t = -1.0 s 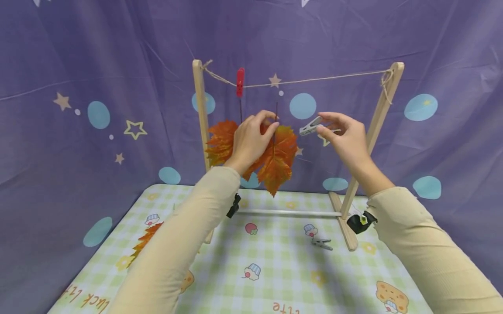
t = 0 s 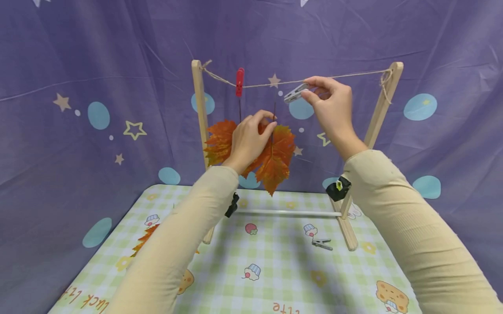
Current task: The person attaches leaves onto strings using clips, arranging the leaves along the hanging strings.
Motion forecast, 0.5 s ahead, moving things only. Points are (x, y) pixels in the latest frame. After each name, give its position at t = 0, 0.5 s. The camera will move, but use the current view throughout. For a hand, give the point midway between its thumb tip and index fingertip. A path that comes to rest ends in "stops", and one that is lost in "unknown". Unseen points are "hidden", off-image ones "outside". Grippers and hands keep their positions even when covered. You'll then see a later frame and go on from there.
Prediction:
gray clothespin: (296, 93) (293, 74)
right hand: (297, 86) (293, 67)

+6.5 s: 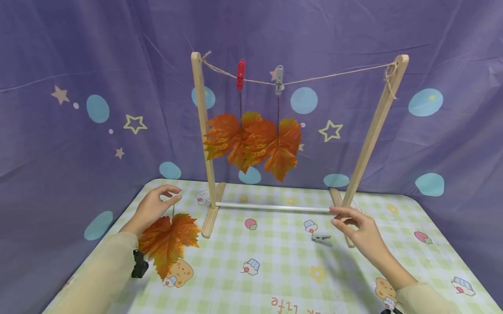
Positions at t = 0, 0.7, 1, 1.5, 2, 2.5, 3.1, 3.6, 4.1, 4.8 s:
orange maple leaf: (168, 242) (168, 242) (168, 242) (168, 242) (168, 242) (169, 241) (166, 241) (165, 240) (162, 236) (164, 231)
left hand: (175, 193) (170, 206) (169, 209) (167, 210) (165, 210) (167, 212) (168, 210) (168, 204) (166, 196) (164, 194)
right hand: (325, 214) (326, 222) (327, 226) (325, 228) (323, 227) (323, 229) (320, 235) (319, 239) stops

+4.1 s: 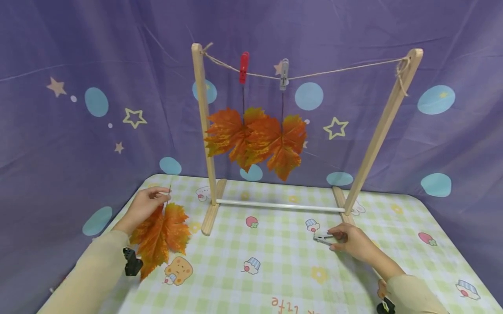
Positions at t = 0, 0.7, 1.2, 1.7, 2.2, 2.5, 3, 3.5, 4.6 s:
orange maple leaf: (161, 235) (163, 231) (162, 231) (168, 224) (176, 218) (186, 217) (204, 213) (221, 210) (264, 201)
left hand: (166, 193) (164, 191) (161, 192) (163, 187) (172, 181) (182, 179) (200, 176) (218, 172) (261, 162)

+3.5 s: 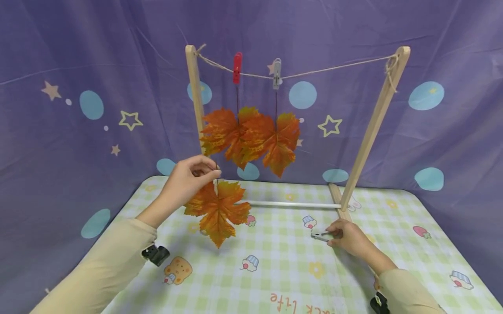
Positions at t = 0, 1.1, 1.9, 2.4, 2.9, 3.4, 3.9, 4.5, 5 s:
orange maple leaf: (218, 208) (260, 199) (280, 189) (298, 183) (299, 168) (302, 155) (306, 150) (314, 147) (317, 148)
gray clothespin: (321, 235) (322, 236) (322, 235) (321, 236) (321, 236) (322, 235) (322, 234) (328, 228) (339, 212)
left hand: (214, 172) (257, 161) (283, 153) (302, 145) (308, 129) (314, 116) (316, 109) (320, 106) (322, 104)
right hand: (321, 239) (321, 239) (321, 239) (321, 238) (321, 239) (321, 239) (321, 236) (328, 227) (337, 208)

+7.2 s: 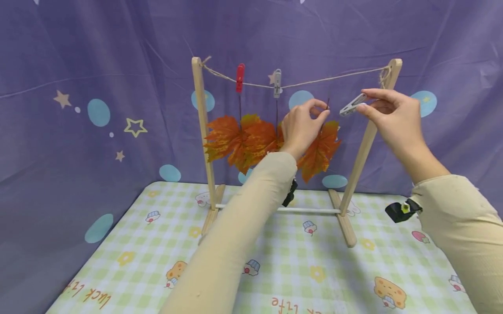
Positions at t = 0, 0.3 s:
gray clothespin: (353, 105) (353, 83)
right hand: (353, 98) (353, 78)

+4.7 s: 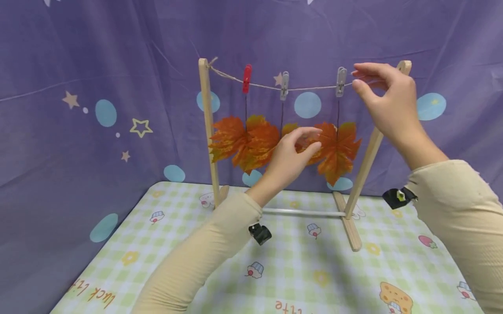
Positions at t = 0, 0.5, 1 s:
left hand: (315, 137) (282, 161) (256, 185)
right hand: (348, 73) (346, 120) (348, 172)

